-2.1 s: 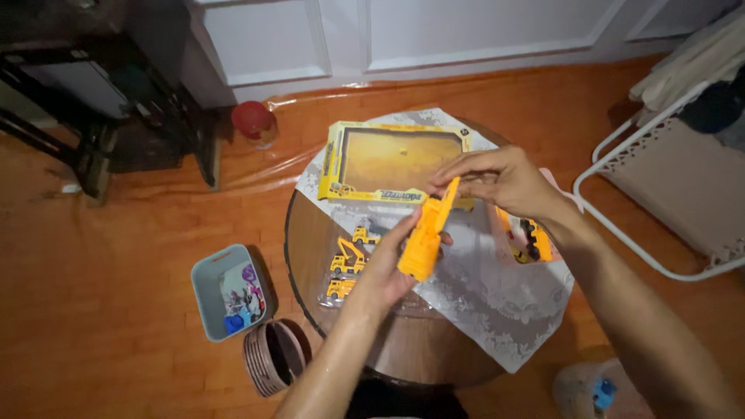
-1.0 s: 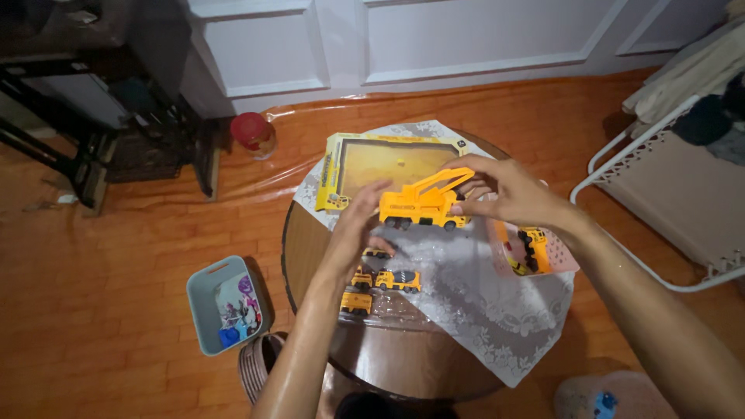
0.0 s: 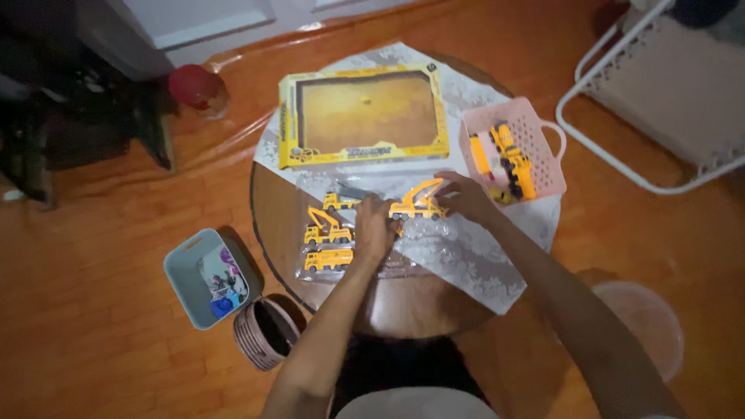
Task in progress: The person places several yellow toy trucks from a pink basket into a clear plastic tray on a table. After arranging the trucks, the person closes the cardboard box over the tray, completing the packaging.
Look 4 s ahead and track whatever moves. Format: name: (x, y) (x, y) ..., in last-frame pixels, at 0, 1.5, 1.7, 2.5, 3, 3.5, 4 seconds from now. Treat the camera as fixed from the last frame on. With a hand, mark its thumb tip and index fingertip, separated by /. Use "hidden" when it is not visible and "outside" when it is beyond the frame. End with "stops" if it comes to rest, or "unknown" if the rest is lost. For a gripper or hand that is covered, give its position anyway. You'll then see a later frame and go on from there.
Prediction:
yellow toy crane truck: (418, 205) (426, 222) (425, 223) (425, 222) stops
toy dump truck with yellow bed: (519, 175) (519, 175) (519, 175) (519, 175) (519, 175) (506, 155) (511, 150)
left hand: (398, 224)/(394, 202) (413, 237)/(405, 215) (412, 240)/(404, 217) (418, 251)/(404, 224) (424, 257)/(408, 224) (418, 269)/(401, 232) (418, 269)/(402, 236)
right hand: (437, 202)/(435, 178) (441, 236)/(429, 202) (441, 234)/(427, 203) (444, 230)/(438, 224) (434, 240)/(435, 222) (499, 167)/(512, 145) (508, 160)/(522, 137)

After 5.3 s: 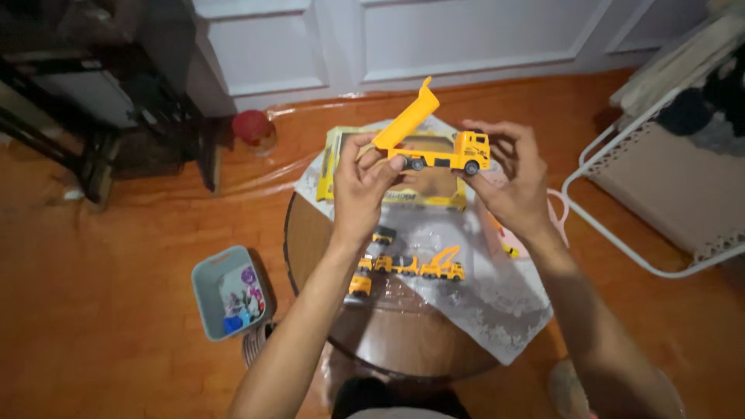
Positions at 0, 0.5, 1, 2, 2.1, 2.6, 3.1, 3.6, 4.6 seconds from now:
toy dump truck with yellow bed: (433, 147) (424, 149) (429, 154) (424, 227) (423, 231) (424, 234) (425, 237) stops
left hand: (398, 159)/(384, 137) (397, 171)/(382, 151) (404, 177)/(386, 155) (398, 233)/(400, 230) (398, 236)/(401, 233) (403, 229)/(406, 224) (403, 231)/(406, 230) (427, 265)/(410, 236) (402, 292)/(384, 261)
right hand: (456, 173)/(486, 131) (461, 160)/(471, 122) (468, 168)/(471, 132) (443, 236)/(445, 219) (443, 239)/(443, 223) (444, 245)/(445, 229) (441, 258)/(444, 232) (446, 253)/(443, 241) (489, 234)/(496, 217)

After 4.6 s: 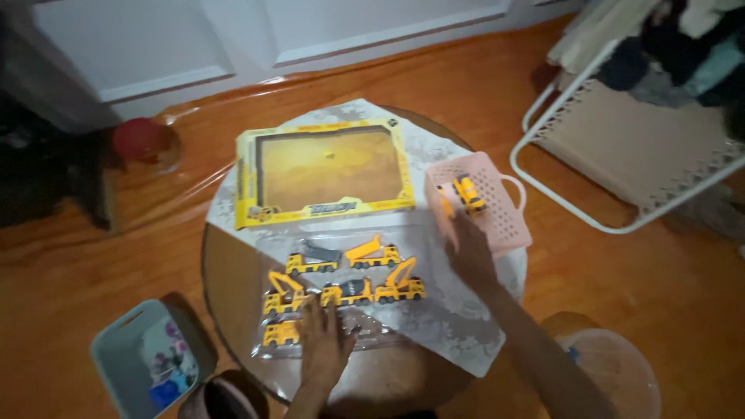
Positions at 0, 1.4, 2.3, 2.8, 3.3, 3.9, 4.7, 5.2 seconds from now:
yellow toy tanker truck: (446, 206) (485, 145) (394, 190) (367, 158) (388, 209) (341, 243) (367, 302) (405, 315)
left hand: (358, 330)/(330, 296) (352, 334)/(320, 298) (373, 248)/(336, 160) (393, 214)/(391, 177) (322, 256)/(317, 182) (290, 267)/(281, 226) (344, 314)/(340, 299) (392, 313)/(396, 305)
right hand: (447, 240)/(452, 219) (508, 168)/(512, 151) (461, 178)/(422, 165) (391, 283)/(409, 143) (389, 253)/(378, 183) (380, 286)/(376, 227) (390, 320)/(378, 287) (403, 338)/(396, 297)

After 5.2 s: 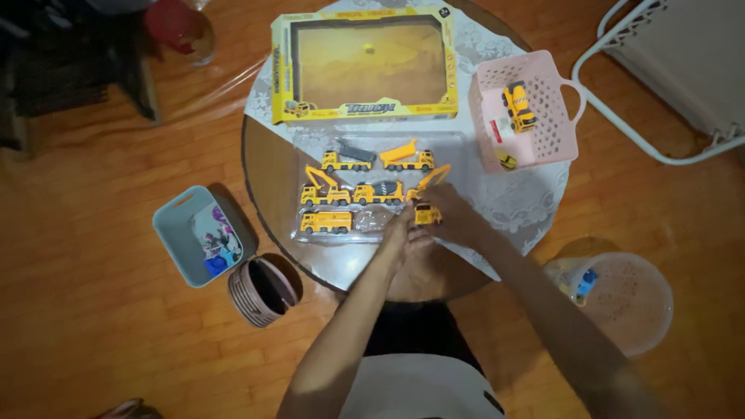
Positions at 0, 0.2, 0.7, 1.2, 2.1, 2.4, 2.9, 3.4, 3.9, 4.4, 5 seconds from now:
yellow toy tanker truck: (426, 214) (416, 220) (432, 225) (430, 223) (433, 201) (433, 191) (422, 199) (430, 221) (432, 223) (430, 223) (426, 219)
left hand: (414, 212)/(418, 207) (422, 226)/(418, 213) (412, 222)/(414, 221) (415, 225)/(405, 221) (418, 209)/(409, 197) (406, 188)/(437, 190) (399, 194)/(400, 190) (405, 230)/(408, 215) (413, 239)/(414, 218) (418, 240)/(411, 216) (430, 257)/(417, 222)
right hand: (422, 231)/(420, 195) (414, 242)/(412, 204) (453, 236)/(442, 210) (452, 230)/(445, 209) (444, 220)/(449, 184) (426, 210)/(434, 172) (440, 214)/(439, 182) (447, 231)/(441, 206) (447, 233)/(444, 209) (444, 232)/(442, 209) (430, 248)/(443, 215)

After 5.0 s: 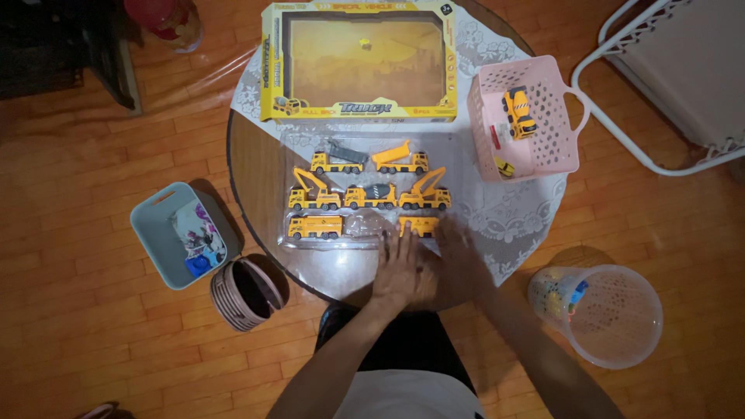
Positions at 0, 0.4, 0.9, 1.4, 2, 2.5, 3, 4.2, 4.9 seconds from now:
toy cement mixer with yellow drum: (519, 113) (519, 113) (519, 113) (521, 91) (662, 8) outside outside (384, 124) (364, 235)
left hand: (424, 267)/(411, 230) (422, 268)/(406, 228) (400, 276)/(383, 235) (383, 281)/(369, 242) (390, 236)/(390, 212) (424, 220)/(425, 193) unknown
right hand: (425, 258)/(440, 224) (424, 253)/(435, 223) (475, 208)/(485, 180) (517, 129)/(519, 116) (636, 66)/(670, 27) outside (687, 62)/outside (419, 172)/(446, 78) (382, 248)/(385, 214)

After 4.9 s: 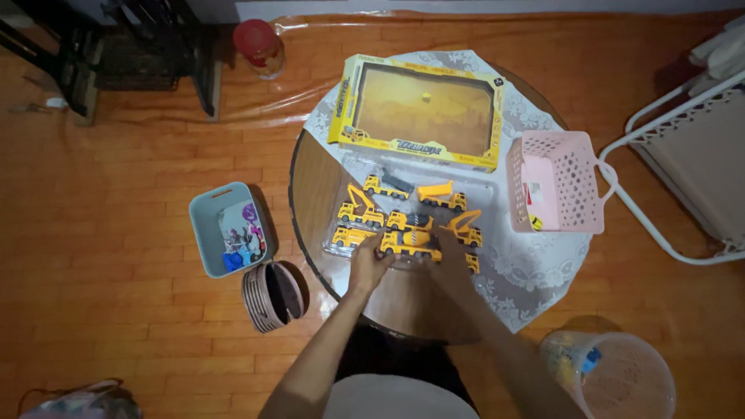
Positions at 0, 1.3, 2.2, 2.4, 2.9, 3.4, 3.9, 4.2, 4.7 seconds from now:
small yellow toy car: (536, 222) (536, 222) (536, 222) (536, 222) (536, 222) (529, 199) (593, 137) (710, 36) (641, 86)
left hand: (395, 257)/(383, 229) (395, 270)/(385, 239) (409, 253)/(390, 216) (405, 225)/(387, 192) (400, 228)/(384, 195) (384, 284)/(374, 244) (404, 260)/(396, 226) (594, 115)/(596, 46) (575, 102)/(590, 71)
right hand: (424, 258)/(431, 228) (420, 263)/(427, 237) (420, 258)/(432, 225) (433, 232)/(457, 203) (458, 222)/(476, 195) (529, 209)/(538, 202) (592, 151)/(598, 136) (715, 69)/(720, 42) (641, 106)/(642, 73)

